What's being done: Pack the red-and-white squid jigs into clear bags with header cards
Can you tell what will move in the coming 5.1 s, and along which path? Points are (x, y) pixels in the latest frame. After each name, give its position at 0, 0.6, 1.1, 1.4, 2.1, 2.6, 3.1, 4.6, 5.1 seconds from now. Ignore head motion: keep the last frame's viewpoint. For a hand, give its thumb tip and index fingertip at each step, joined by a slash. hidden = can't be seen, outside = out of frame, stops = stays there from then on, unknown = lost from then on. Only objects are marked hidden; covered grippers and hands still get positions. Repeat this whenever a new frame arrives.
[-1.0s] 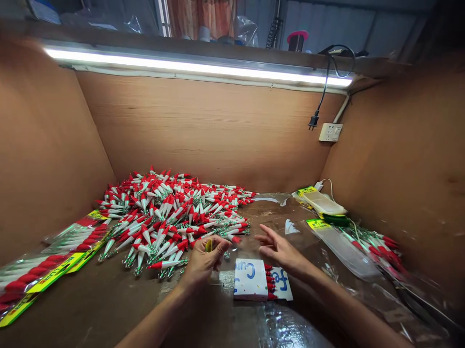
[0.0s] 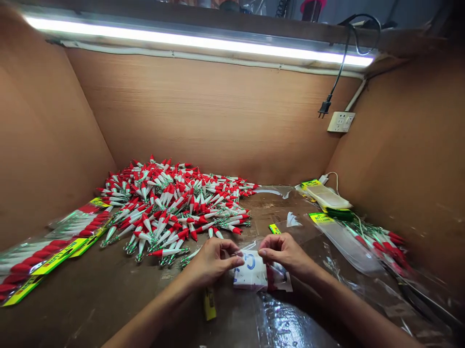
white paper sleeve with blue lettering: (257, 272) (249, 274) (259, 295) (286, 297) (291, 273) (289, 268) (281, 253) (281, 255) (279, 261)
clear bag with yellow header card: (222, 282) (221, 263) (218, 264) (218, 269) (221, 277) (223, 290) (224, 292) (227, 297) (228, 297)
bunch of five red-and-white squid jigs: (270, 276) (273, 277) (276, 278) (277, 278) (281, 268) (281, 270) (274, 253) (275, 257) (274, 262)
left hand: (244, 260)/(241, 256) (229, 232)/(228, 244) (227, 234)/(225, 246) (231, 243)/(229, 255) (235, 251)/(230, 264) (236, 267)/(232, 269) (239, 267)/(229, 271) (242, 267)/(228, 279) (243, 267)/(227, 279)
right hand: (259, 251)/(260, 256) (273, 277)/(249, 252) (252, 333)/(247, 302) (277, 320)/(273, 273) (304, 290)/(293, 252) (314, 281)/(285, 245) (303, 265)/(279, 233) (305, 269)/(280, 236) (304, 271)/(278, 240)

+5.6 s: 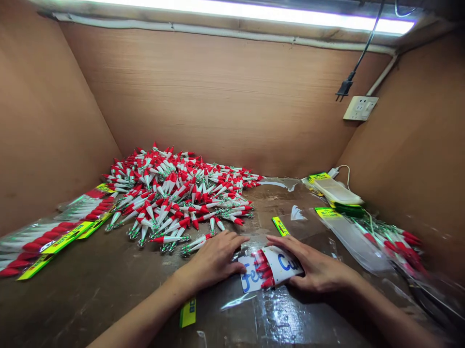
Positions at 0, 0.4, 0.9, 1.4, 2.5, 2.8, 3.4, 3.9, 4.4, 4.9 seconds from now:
white paper sleeve with blue lettering: (272, 268) (271, 272) (269, 273) (253, 277) (262, 270) (261, 270) (228, 211) (236, 230) (287, 183) (297, 209)
clear bag with yellow header card: (229, 290) (225, 297) (232, 290) (223, 288) (217, 263) (211, 263) (228, 246) (235, 273) (230, 282) (236, 279)
bunch of five red-and-white squid jigs: (264, 269) (262, 275) (257, 281) (242, 278) (246, 274) (241, 268) (227, 252) (235, 279) (231, 273) (236, 269)
left hand: (245, 268)/(249, 241) (249, 261)/(259, 243) (254, 263)/(256, 262) (250, 248)/(250, 238) (254, 302)/(255, 243) (263, 303)/(261, 246) (231, 222)/(241, 203) (234, 237)/(248, 223) (217, 221)/(244, 206) (235, 235)/(241, 203)
right hand: (296, 281)/(271, 239) (294, 287)/(269, 243) (291, 292)/(266, 245) (275, 303)/(257, 277) (273, 296)/(258, 250) (270, 296)/(258, 254) (289, 218)/(295, 187) (244, 227)/(241, 198) (293, 178)/(288, 179) (246, 268)/(247, 271)

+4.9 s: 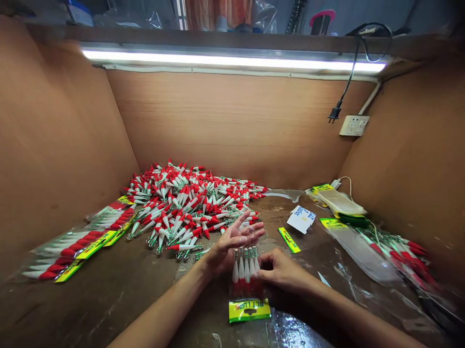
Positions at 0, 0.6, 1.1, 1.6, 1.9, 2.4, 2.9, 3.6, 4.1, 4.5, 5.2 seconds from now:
clear bag with yellow header card: (248, 282) (255, 259) (258, 265) (256, 285) (256, 287) (263, 293) (264, 287) (260, 285) (259, 289) (258, 294) (258, 266)
bunch of five red-and-white squid jigs: (247, 273) (256, 252) (261, 258) (257, 277) (257, 280) (263, 286) (264, 280) (261, 278) (259, 285) (258, 289) (257, 261)
left hand: (246, 240)/(249, 212) (259, 242)/(257, 242) (263, 248)/(260, 236) (260, 241)/(258, 252) (261, 242)/(259, 251) (264, 249)/(261, 260) (264, 244)/(264, 253) (263, 241)/(264, 255) (256, 245)/(261, 253) (253, 248)/(257, 259) (251, 226)/(255, 224)
right hand: (256, 273)/(256, 277) (264, 250)/(265, 247) (273, 230)/(268, 234) (265, 244)/(268, 251) (265, 245)/(270, 254) (268, 252)/(276, 262) (268, 245)/(276, 255) (264, 244)/(270, 254) (252, 242)/(247, 238) (254, 239)/(254, 243) (287, 207)/(277, 204)

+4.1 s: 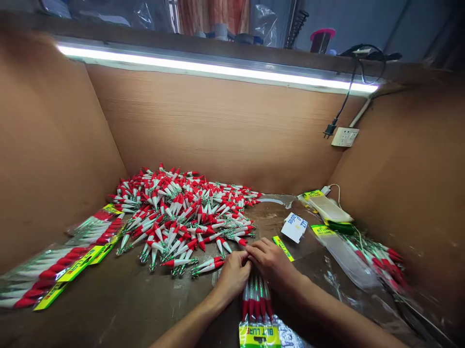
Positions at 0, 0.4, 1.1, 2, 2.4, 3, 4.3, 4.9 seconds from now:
white paper sleeve with blue lettering: (294, 227) (294, 227) (294, 227) (294, 227) (294, 227) (294, 227) (257, 284) (257, 286)
clear bag with yellow header card: (256, 303) (257, 308) (257, 281) (254, 297) (263, 308) (259, 310) (28, 296) (28, 296)
bunch of five red-and-white squid jigs: (256, 298) (257, 303) (256, 275) (254, 290) (262, 302) (259, 303) (23, 297) (23, 297)
left hand: (254, 260)/(258, 267) (252, 263)/(255, 274) (250, 242)/(253, 238) (250, 257)/(253, 261) (263, 289)/(269, 265) (254, 318)/(263, 275) unknown
right hand: (250, 257)/(245, 253) (252, 254)/(252, 257) (284, 220)/(275, 216) (266, 260)/(258, 260) (270, 269)/(266, 273) (288, 297)/(273, 290) (272, 255)/(268, 252) (252, 228)/(250, 227)

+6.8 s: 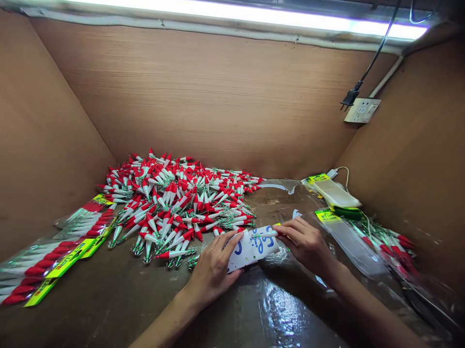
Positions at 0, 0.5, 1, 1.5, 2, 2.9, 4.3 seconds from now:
white paper sleeve with blue lettering: (251, 247) (251, 262) (196, 203) (205, 212) (208, 215) (206, 215) (228, 227)
red-and-white squid jig: hidden hidden (204, 210) hidden hidden hidden (237, 236)
red-and-white squid jig: (206, 261) (206, 261) (206, 261) (202, 273) (200, 272) (197, 269) (267, 230)
left hand: (234, 266)/(244, 234) (244, 281)/(255, 245) (191, 221)/(184, 196) (202, 231)/(196, 203) (202, 233)/(200, 204) (202, 233)/(199, 205) (217, 242)/(222, 215)
right hand: (282, 236)/(273, 229) (268, 266)/(264, 272) (223, 266)/(219, 265) (215, 264)/(216, 268) (211, 263)/(213, 265) outside (276, 239)/(265, 238)

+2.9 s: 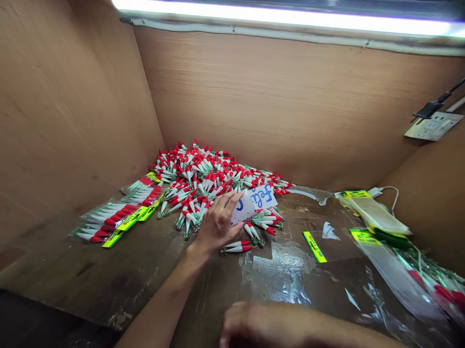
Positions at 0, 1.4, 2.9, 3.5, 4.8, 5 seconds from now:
white paper sleeve with blue lettering: (251, 203) (267, 219) (280, 257) (251, 202) (269, 238) (268, 233)
red-and-white squid jig: hidden (274, 230) (296, 272) (258, 209) (285, 248) (281, 245)
red-and-white squid jig: (238, 249) (308, 231) (295, 266) (257, 205) (278, 233) (281, 238)
red-and-white squid jig: (236, 244) (236, 244) (236, 244) (236, 244) (284, 235) (282, 230)
left hand: (242, 220)/(245, 193) (253, 231)/(263, 207) (264, 269)/(287, 239) (240, 216)/(245, 188) (258, 248)/(276, 221) (255, 245)/(272, 217)
right hand: (234, 343)/(226, 343) (316, 241)/(302, 238) (295, 261)/(295, 263) (277, 244)/(270, 241) (283, 238)/(281, 240) (290, 225)/(281, 222)

